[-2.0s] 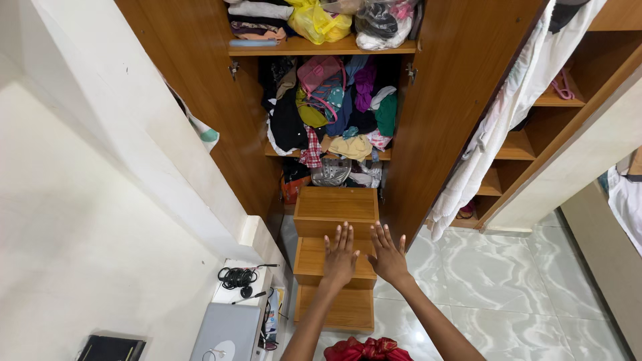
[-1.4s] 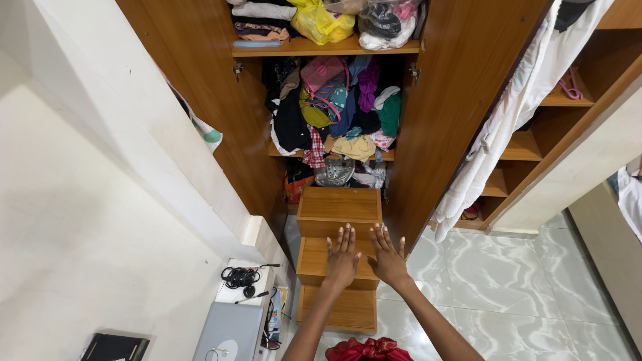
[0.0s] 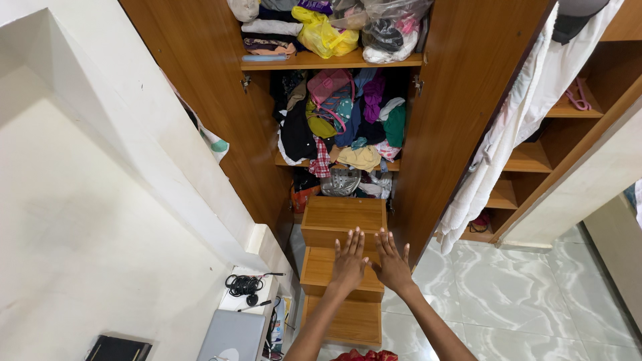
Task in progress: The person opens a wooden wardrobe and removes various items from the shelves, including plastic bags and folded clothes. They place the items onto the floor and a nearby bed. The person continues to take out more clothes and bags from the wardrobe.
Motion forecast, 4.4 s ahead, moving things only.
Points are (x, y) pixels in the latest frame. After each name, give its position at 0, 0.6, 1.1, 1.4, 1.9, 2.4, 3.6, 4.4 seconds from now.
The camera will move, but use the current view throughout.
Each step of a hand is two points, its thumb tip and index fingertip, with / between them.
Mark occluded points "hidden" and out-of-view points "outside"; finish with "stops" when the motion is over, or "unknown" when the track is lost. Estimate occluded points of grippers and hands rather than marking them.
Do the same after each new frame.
brown and cream patterned scarf: hidden hidden hidden hidden outside outside (353, 5) (398, 30)
left hand: (366, 258)/(361, 233) (346, 248)/(346, 236) (304, 234)/(305, 233) (290, 218)/(293, 208) (268, 162)/(267, 158) (276, 116)/(276, 111) (313, 34)/(313, 38) (365, 45)/(366, 39)
right hand: (369, 262)/(378, 235) (400, 250)/(401, 238) (410, 231)/(410, 235) (400, 215)/(389, 210) (351, 138)/(347, 137) (371, 103)/(370, 107) (374, 2)/outside (397, 47)/(411, 28)

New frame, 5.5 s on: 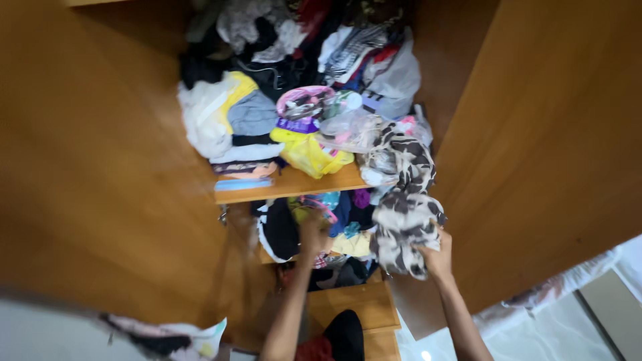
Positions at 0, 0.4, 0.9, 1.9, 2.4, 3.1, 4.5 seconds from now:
brown and cream patterned scarf: (406, 219) (396, 269) (423, 325) outside (508, 358) stops
left hand: (329, 219)/(329, 208) (367, 253)/(373, 248) (349, 348)/(347, 334) outside outside outside (263, 168)/(258, 166)
right hand: (411, 245)/(415, 226) (418, 292)/(405, 269) (434, 337)/(432, 315) outside outside outside/(425, 356) (319, 180)/(327, 162)

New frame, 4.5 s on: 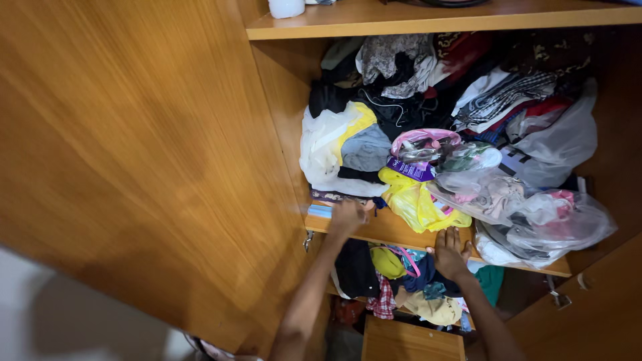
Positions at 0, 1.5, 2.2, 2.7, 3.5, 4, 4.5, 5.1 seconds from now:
clear bag of black, white and pink clothes: (542, 229) (542, 229) (535, 238) (587, 251) (630, 319) outside outside outside
left hand: (363, 210)/(357, 205) (407, 262)/(410, 238) (407, 261)/(410, 236) (407, 261)/(411, 236) (408, 263)/(412, 237) (474, 349)/(477, 318) (469, 327)/(472, 325) (470, 232)/(481, 222)
right hand: (425, 245)/(441, 226) (428, 255)/(437, 237) (572, 191)/(580, 183) outside outside (507, 348)/(494, 341) (482, 356)/(477, 335) outside

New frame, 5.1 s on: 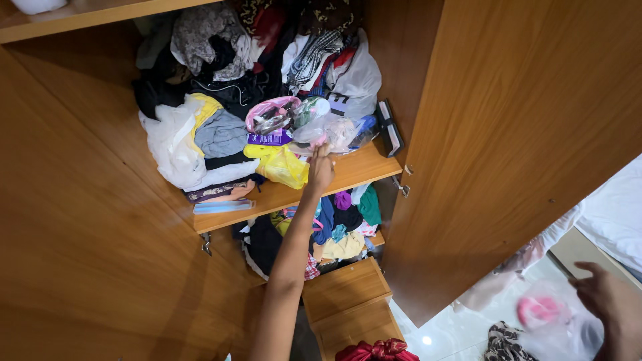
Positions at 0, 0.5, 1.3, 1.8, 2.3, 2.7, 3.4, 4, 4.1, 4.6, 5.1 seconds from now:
small clear pouch of pale items: (329, 133) (328, 131) (355, 154) hidden hidden hidden hidden hidden outside stops
clear zip bag of toiletries: (312, 110) (312, 110) (312, 110) (316, 118) (315, 106) (327, 127) (403, 177) (456, 233) (470, 246) (596, 319) (493, 319)
purple packet: (269, 137) (269, 137) (269, 137) (269, 137) (269, 137) (269, 119) (360, 231) outside stops
left hand: (333, 166)/(337, 154) (324, 161)/(331, 146) (315, 145)/(305, 133) (313, 140)/(311, 128) (309, 102)/(309, 93) (304, 91)/(310, 86) (373, 120)/(374, 125) (459, 173)/(474, 173) (447, 180)/(457, 174) (409, 189)/(414, 188) (411, 185)/(415, 184)
right hand: (565, 278)/(564, 259) (382, 205)/(378, 184) (384, 136)/(383, 130) unknown

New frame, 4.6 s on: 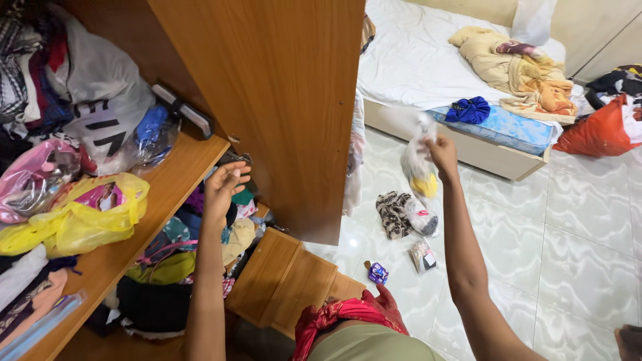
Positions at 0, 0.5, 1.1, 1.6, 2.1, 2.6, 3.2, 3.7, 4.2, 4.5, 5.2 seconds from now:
clear zip bag of toiletries: (420, 160) (376, 206) stops
pink-trimmed cosmetic pouch: (38, 180) (38, 180) (38, 180) (38, 180) (38, 180) (38, 180) (38, 180) (42, 193) (33, 188) (116, 177) (273, 242)
left hand: (238, 170)/(243, 164) (234, 166)/(239, 161) (214, 170)/(220, 164) (144, 216)/(138, 209) (133, 267)/(101, 271) (145, 262)/(103, 261) (147, 257)/(106, 257) (149, 259)/(105, 257) (152, 259)/(109, 257) (153, 259)/(113, 259) (152, 258)/(117, 257)
right hand: (428, 136)/(424, 137) (480, 89)/(495, 76) (422, 78)/(464, 45) (305, 87)/(330, 45) (161, 195)/(156, 152) (172, 194)/(163, 178) (169, 178)/(170, 170) (66, 177)/(33, 170) (57, 156)/(50, 155) (127, 151)/(125, 146) (272, 229)/(272, 227)

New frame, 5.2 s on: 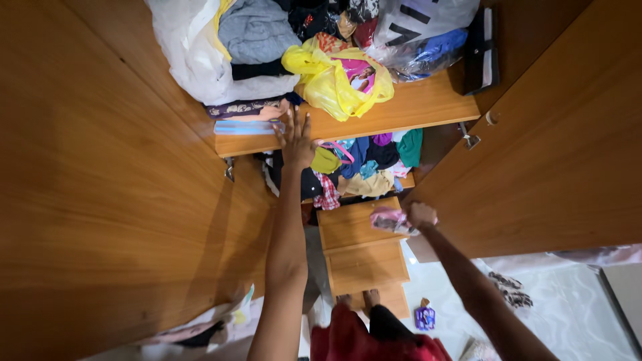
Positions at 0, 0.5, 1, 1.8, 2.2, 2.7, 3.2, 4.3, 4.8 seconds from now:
pink-trimmed cosmetic pouch: (393, 221) (371, 219) (368, 227) stops
frosted bag with black lettering: (421, 20) (421, 20) (421, 20) (421, 20) (421, 20) (421, 20) (421, 20) (421, 20) outside
left hand: (322, 139)/(307, 113) (325, 136)/(309, 115) (320, 142)/(306, 121) (315, 156)/(301, 132) (311, 150)/(300, 131) (305, 138)/(306, 133) (303, 127)/(303, 128) (304, 138)/(306, 140) (305, 140)/(306, 138)
right hand: (405, 212)/(405, 209) (380, 211)/(382, 214) (377, 218)/(378, 211) (372, 140)/(376, 121) (351, 122)/(373, 98) (355, 113)/(374, 92) (353, 114)/(371, 93) outside outside

